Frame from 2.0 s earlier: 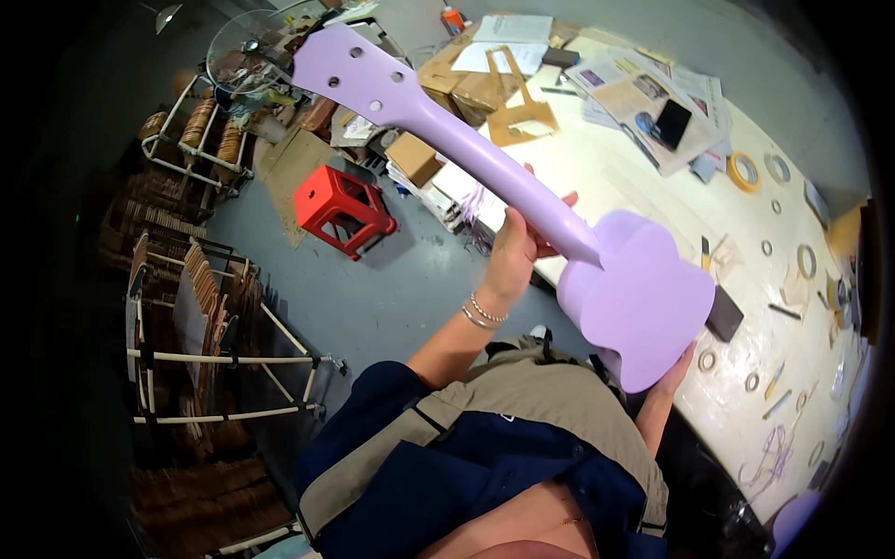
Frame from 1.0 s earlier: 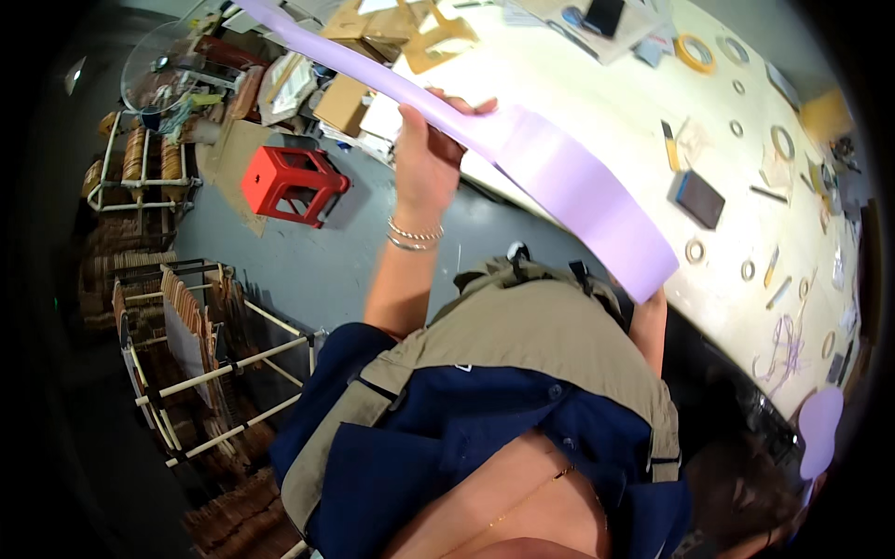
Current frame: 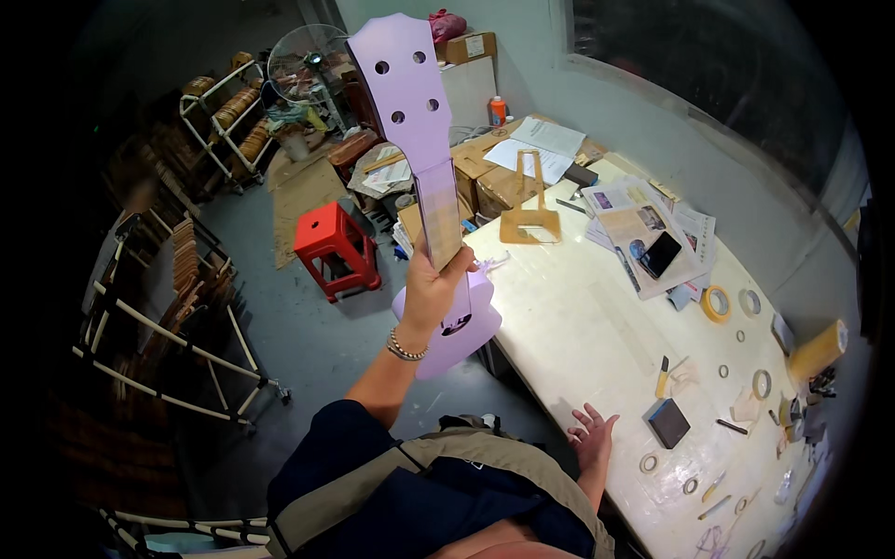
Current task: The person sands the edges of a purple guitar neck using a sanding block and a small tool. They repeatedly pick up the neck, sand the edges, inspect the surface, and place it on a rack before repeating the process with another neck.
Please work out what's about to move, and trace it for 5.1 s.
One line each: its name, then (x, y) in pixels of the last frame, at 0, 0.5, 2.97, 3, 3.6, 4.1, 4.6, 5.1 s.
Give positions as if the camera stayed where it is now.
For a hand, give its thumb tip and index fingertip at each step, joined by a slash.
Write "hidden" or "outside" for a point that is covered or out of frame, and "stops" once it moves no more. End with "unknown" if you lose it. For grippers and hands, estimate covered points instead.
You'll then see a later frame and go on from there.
purple ukulele: (442, 259) (590, 285) (629, 337) (614, 337) (578, 398) (580, 403) (587, 392) (590, 383)
yellow-handled scraper knife: (663, 377) (663, 377) (663, 377) (663, 377) (663, 377) (657, 385) (638, 346) (628, 375)
left hand: (467, 250)/(457, 228) (603, 274)/(613, 244) (446, 286)/(444, 282) (464, 281)/(461, 277) (539, 295)/(527, 278) (590, 343)/(591, 357) (593, 344)/(593, 356) (597, 335)/(598, 349)
right hand: (619, 410)/(587, 404) (560, 320)/(595, 267) (635, 298)/(674, 264) (621, 296)/(656, 259) (571, 355)/(578, 336) (654, 371)/(668, 374) (628, 353)/(636, 341) (612, 374)/(611, 378)

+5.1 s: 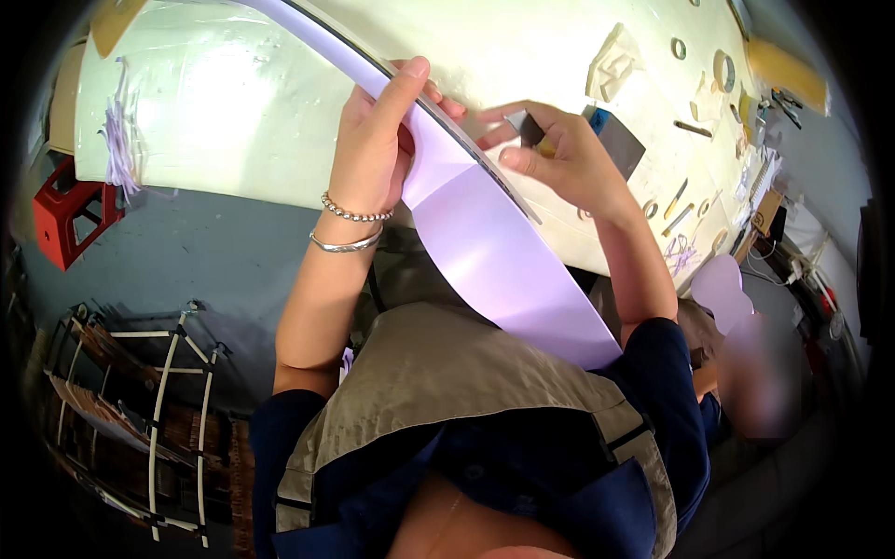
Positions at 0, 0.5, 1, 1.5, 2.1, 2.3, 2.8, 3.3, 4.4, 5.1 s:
purple ukulele: (450, 182) (451, 186) (450, 191) (450, 191) (448, 194) (447, 191) (449, 195) (461, 197) (473, 194) (463, 184)
yellow-handled scraper knife: (536, 136) (466, 132) (466, 146) (454, 132) (487, 169) (485, 162) (573, 163) (545, 11) outside (448, 31)
left hand: (410, 62)/(428, 76) (393, 56)/(412, 72) (398, 60)/(414, 77) (390, 60)/(403, 72) (403, 58)/(411, 72) (396, 58)/(407, 73) (426, 83)/(404, 66) (474, 169)/(413, 76) (468, 173)/(420, 81) (425, 141)/(420, 83)
right hand: (495, 148)/(487, 123) (501, 123)/(479, 117) (505, 143)/(510, 135) (494, 129)/(497, 123) (528, 170)/(532, 164) (534, 152)/(513, 149) (528, 175)/(523, 159) outside outside (421, 65)/(416, 62)

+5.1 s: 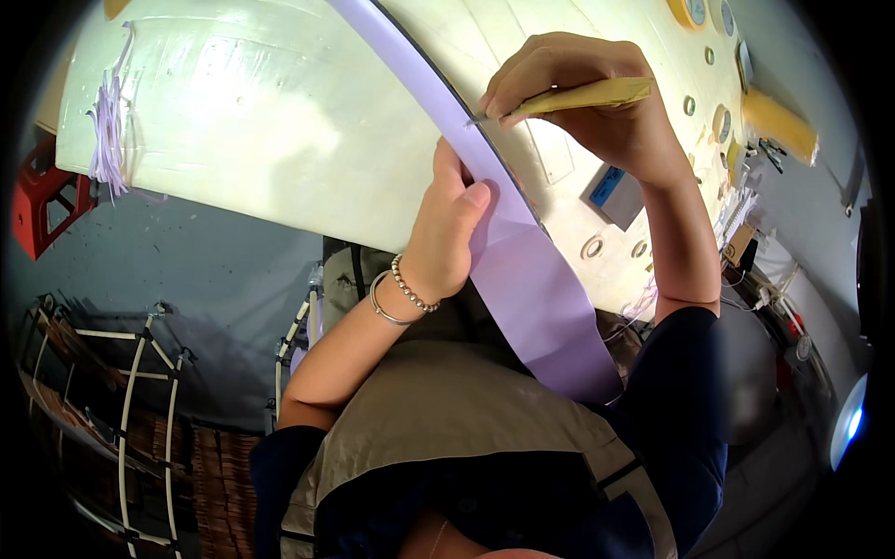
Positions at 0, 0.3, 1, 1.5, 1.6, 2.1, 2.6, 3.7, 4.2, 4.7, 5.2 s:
purple ukulele: (506, 231) (501, 232) (500, 234) (497, 231) (496, 232) (491, 227) (491, 231) (507, 234) (508, 225) (526, 226) (569, 33)
yellow-handled scraper knife: (566, 99) (574, 118) (600, 173) (613, 214) (619, 141) hidden hidden (611, 68) stops
dark sanding block with blue end: (614, 194) (614, 194) (614, 194) (614, 194) (614, 194) (624, 193) (588, 236) (535, 158) outside outside (730, 259)
left hand: (484, 187)/(463, 116) (463, 176)/(460, 107) (459, 166)/(457, 106) (461, 158)/(464, 106) (481, 166)/(466, 106) (483, 150)/(457, 102) (449, 139)/(465, 106) (456, 152)/(461, 106) (469, 161)/(471, 120) (560, 180)/(496, 83) (610, 147)/(641, 148)
right hand: (508, 114)/(507, 111) (530, 141)/(515, 125) (551, 195)/(550, 177) (561, 215)/(565, 207) (586, 160)/(576, 145) (611, 213)/(635, 158) (580, 219)/(564, 163) (525, 126)/(515, 85) outside outside (759, 226)/(739, 159)

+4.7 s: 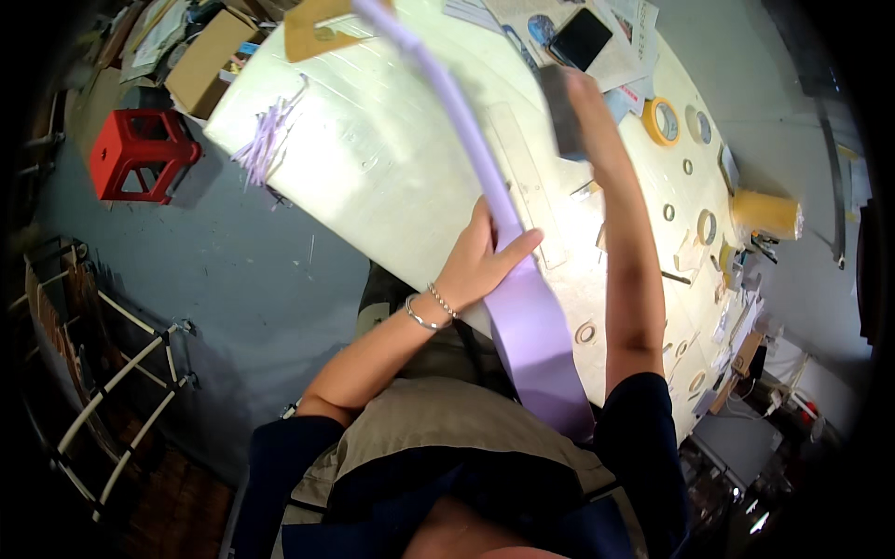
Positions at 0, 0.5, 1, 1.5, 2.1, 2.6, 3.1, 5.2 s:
purple ukulele: (517, 273) (530, 148) (507, 228) (499, 222) (496, 203) (500, 201) (517, 208) (465, 202)
dark sanding block with blue end: (562, 112) (674, 279) (563, 324) (550, 323) (534, 242) (528, 218) (526, 219) (550, 338)
left hand: (537, 237)/(506, 185) (566, 216)/(583, 212) (539, 239)/(550, 212) (531, 140)/(512, 133) (520, 121)/(494, 125) (524, 127)/(499, 129) (541, 133)/(535, 145) (468, 93)/(471, 104)
right hand: (572, 77)/(562, 70) (706, 270)/(688, 229) (564, 322)/(567, 295) (541, 326)/(551, 298) (523, 237)/(532, 208) (517, 204)/(528, 174) (516, 209)/(527, 179) (553, 334)/(555, 309)

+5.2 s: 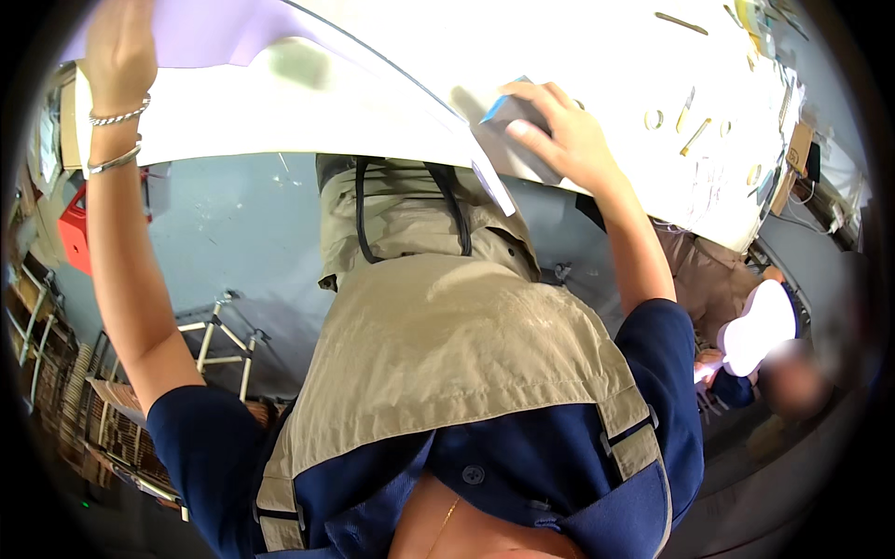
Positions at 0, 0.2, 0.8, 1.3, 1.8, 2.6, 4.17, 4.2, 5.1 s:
purple ukulele: (266, 31) (245, 29) (478, 347) (479, 419) (423, 295) (396, 295) hidden hidden hidden
purple ukulele: hidden hidden hidden hidden hidden hidden (310, 236) (287, 227) (205, 196)
dark sanding block with blue end: (523, 131) (566, 78) (587, 73) stops
right hand: (514, 123)/(508, 89) (577, 86)/(587, 46) (492, 401)/(507, 339) (417, 434)/(429, 429) (417, 304)/(409, 302) (386, 333)/(380, 326) (532, 283)/(519, 233) (534, 273)/(506, 215) (573, 135)/(481, 73)

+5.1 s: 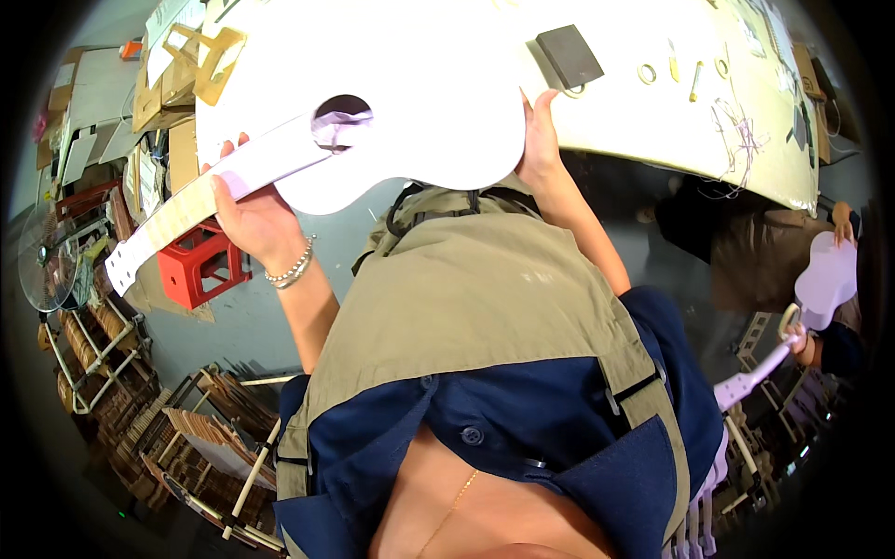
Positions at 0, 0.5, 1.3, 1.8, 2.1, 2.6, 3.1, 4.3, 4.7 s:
purple ukulele: (315, 137) (309, 138) (340, 137) (287, 159) (287, 168) (312, 172) (318, 165) (290, 121) (327, 82)
left hand: (211, 180)/(210, 160) (198, 177)/(197, 153) (228, 231)/(200, 136) (170, 247)/(171, 195) (191, 241)/(206, 206) (287, 198)/(295, 186) (276, 199)/(291, 184) (214, 151)/(196, 89) (259, 77)/(235, 26)
right hand: (559, 85)/(491, 74) (545, 81)/(479, 79) (476, 105)/(481, 77) (457, 127)/(469, 72) (436, 142)/(444, 70) (381, 207)/(358, 69) (398, 151)/(371, 113) (430, 121)/(433, 27) (429, 105)/(454, 17)

